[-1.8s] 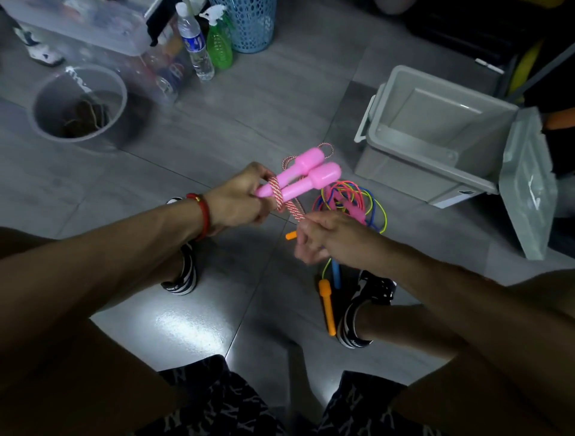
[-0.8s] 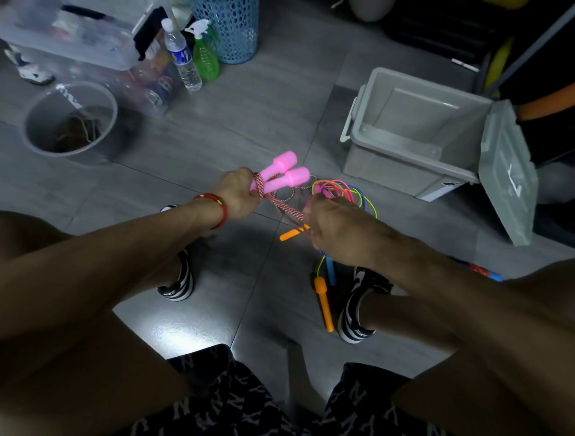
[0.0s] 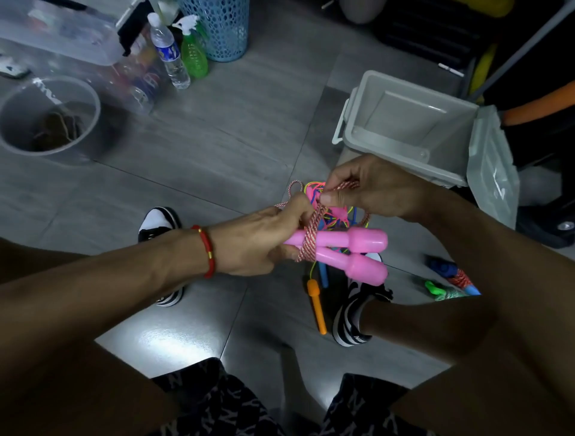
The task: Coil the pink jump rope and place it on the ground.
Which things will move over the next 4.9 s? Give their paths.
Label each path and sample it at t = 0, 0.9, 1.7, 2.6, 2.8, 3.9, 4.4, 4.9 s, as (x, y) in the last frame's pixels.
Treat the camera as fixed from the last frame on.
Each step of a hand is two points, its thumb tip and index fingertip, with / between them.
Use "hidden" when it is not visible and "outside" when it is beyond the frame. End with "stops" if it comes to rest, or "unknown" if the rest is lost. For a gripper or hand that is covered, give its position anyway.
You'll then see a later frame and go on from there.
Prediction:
pink-handled jump rope with striped cord: (325, 245) (289, 169) (318, 148) (290, 154) (296, 166) (315, 170) (299, 158) (316, 164)
left hand: (293, 247)/(304, 222) (274, 190)/(277, 171) (314, 176)/(304, 130) (294, 165)/(279, 166) (298, 187)/(279, 167) (313, 210)/(312, 154) (298, 184)/(290, 150) (320, 179)/(305, 143)
right hand: (320, 199)/(324, 201) (302, 198)/(302, 218) (313, 155)/(307, 166) (311, 187)/(298, 200) (321, 183)/(312, 195) (315, 189)/(311, 198) (315, 181)/(305, 203) (315, 164)/(316, 199)

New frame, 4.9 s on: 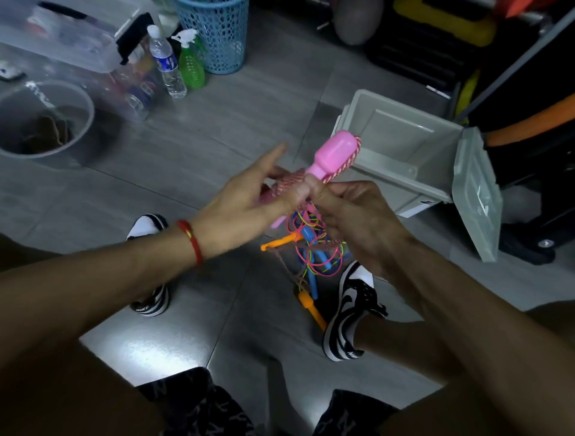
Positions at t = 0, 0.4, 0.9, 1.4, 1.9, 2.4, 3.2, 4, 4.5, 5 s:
pink-handled jump rope with striped cord: (305, 177) (289, 177) (286, 187) (307, 232) (288, 172) (289, 167) (296, 153) (303, 150) (283, 151) (291, 148)
left hand: (309, 192)/(296, 156) (295, 191)/(298, 183) (285, 201)/(286, 180) (316, 246)/(313, 215) (294, 192)/(294, 176) (298, 185)/(291, 150) (295, 171)/(284, 172) (291, 156)/(291, 134) (283, 168)/(273, 159) (290, 172)/(283, 132)
right hand: (304, 177)/(305, 211) (298, 190)/(299, 215) (310, 201)/(312, 199) (316, 223)/(323, 213) (312, 205)/(304, 210) (306, 186)/(294, 201) (303, 160)/(296, 186) (306, 151)/(302, 184) (291, 164)/(285, 192) (297, 150)/(292, 184)

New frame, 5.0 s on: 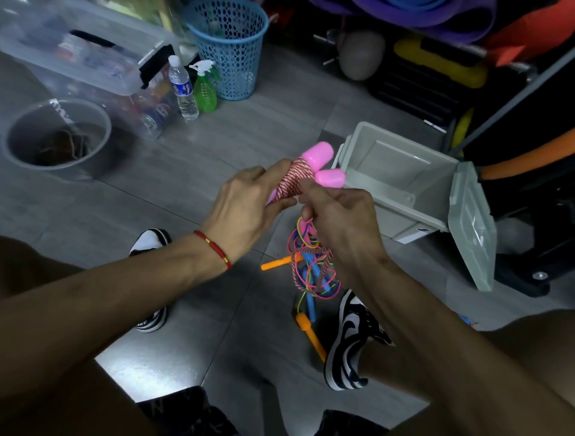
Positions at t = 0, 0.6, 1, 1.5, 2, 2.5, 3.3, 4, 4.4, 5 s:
pink-handled jump rope with striped cord: (298, 176) (305, 171) (293, 170) (311, 243) (317, 250) (330, 249) (335, 174) (308, 184) (303, 191) (296, 190)
left hand: (297, 198)/(291, 161) (300, 174)/(301, 182) (287, 179)/(279, 180) (309, 250)/(301, 225) (310, 266)/(312, 236) (309, 278)/(320, 237) (311, 201)/(315, 160) (302, 208)/(294, 167) (301, 211)/(301, 165) (292, 210)/(293, 169)
right hand: (305, 179)/(299, 210) (311, 177)/(313, 215) (299, 209)/(299, 226) (306, 226)/(325, 220) (341, 221)/(340, 215) (327, 228)/(322, 228) (322, 168)/(314, 209) (310, 206)/(307, 231) (311, 211)/(316, 208) (298, 211)/(308, 209)

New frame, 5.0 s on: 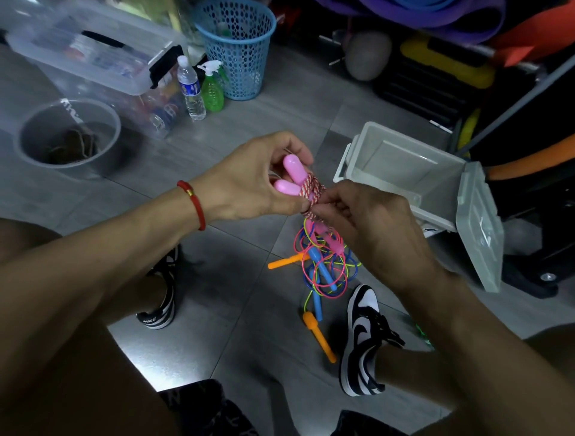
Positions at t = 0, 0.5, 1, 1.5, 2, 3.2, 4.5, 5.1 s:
pink-handled jump rope with striped cord: (310, 187) (311, 199) (312, 201) (304, 207) (299, 210) (298, 218) (305, 214) (297, 211)
left hand: (306, 207)/(307, 167) (315, 175)/(321, 166) (328, 183)/(324, 155) (326, 189)/(331, 160) (318, 190)/(318, 180) (314, 203)/(316, 190) (317, 194)/(314, 187) (314, 193)/(304, 182)
right hand: (313, 208)/(322, 206) (331, 180)/(332, 187) (336, 177)/(341, 180) (327, 185)/(334, 183) (322, 188)/(330, 188) (324, 199)/(327, 196) (332, 199)/(330, 198) (315, 198)/(321, 193)

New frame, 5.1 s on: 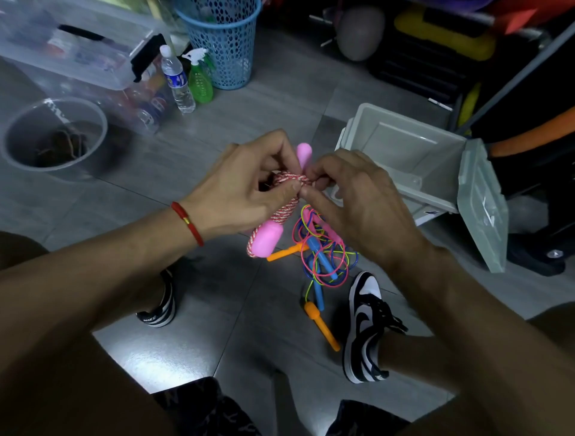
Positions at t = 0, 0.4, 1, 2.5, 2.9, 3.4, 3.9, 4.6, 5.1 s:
pink-handled jump rope with striped cord: (284, 201) (287, 205) (292, 201) (298, 186) (296, 203) (303, 214) (309, 220) (303, 216) (304, 225)
left hand: (301, 181)/(289, 170) (301, 185)/(294, 172) (306, 181)/(297, 167) (303, 169)/(296, 163) (304, 177)/(299, 170) (307, 189)/(309, 180) (299, 199)/(298, 189) (294, 200)/(286, 190) (301, 202)/(290, 194)
right hand: (302, 187)/(309, 181) (311, 179)/(329, 183) (323, 166)/(328, 172) (330, 155)/(328, 163) (320, 171)/(316, 166) (319, 172)/(323, 172) (310, 184)/(314, 182) (310, 182)/(313, 180) (311, 193)/(315, 187)

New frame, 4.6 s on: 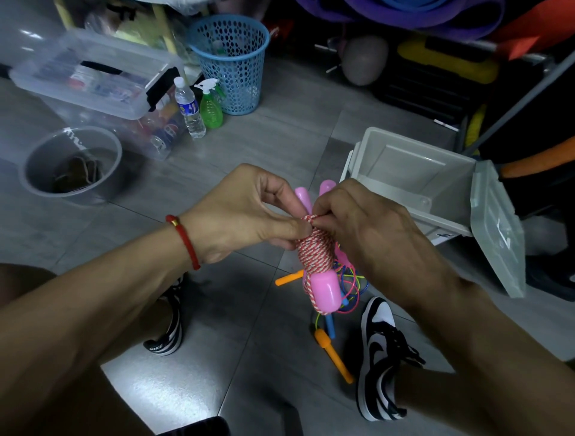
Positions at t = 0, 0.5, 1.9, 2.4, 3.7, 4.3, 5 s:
pink-handled jump rope with striped cord: (316, 251) (317, 260) (313, 261) (316, 252) (309, 261) (301, 272) (304, 245)
left hand: (306, 234)/(298, 223) (313, 235)/(302, 228) (311, 240)/(303, 228) (313, 233)/(318, 210) (299, 240)/(297, 226) (287, 257)/(290, 245) (309, 226)/(304, 205)
right hand: (323, 216)/(326, 214) (324, 227)/(328, 220) (324, 220)/(329, 226) (325, 212)/(332, 215) (313, 226)/(311, 223) (306, 250)/(299, 236) (328, 206)/(325, 206)

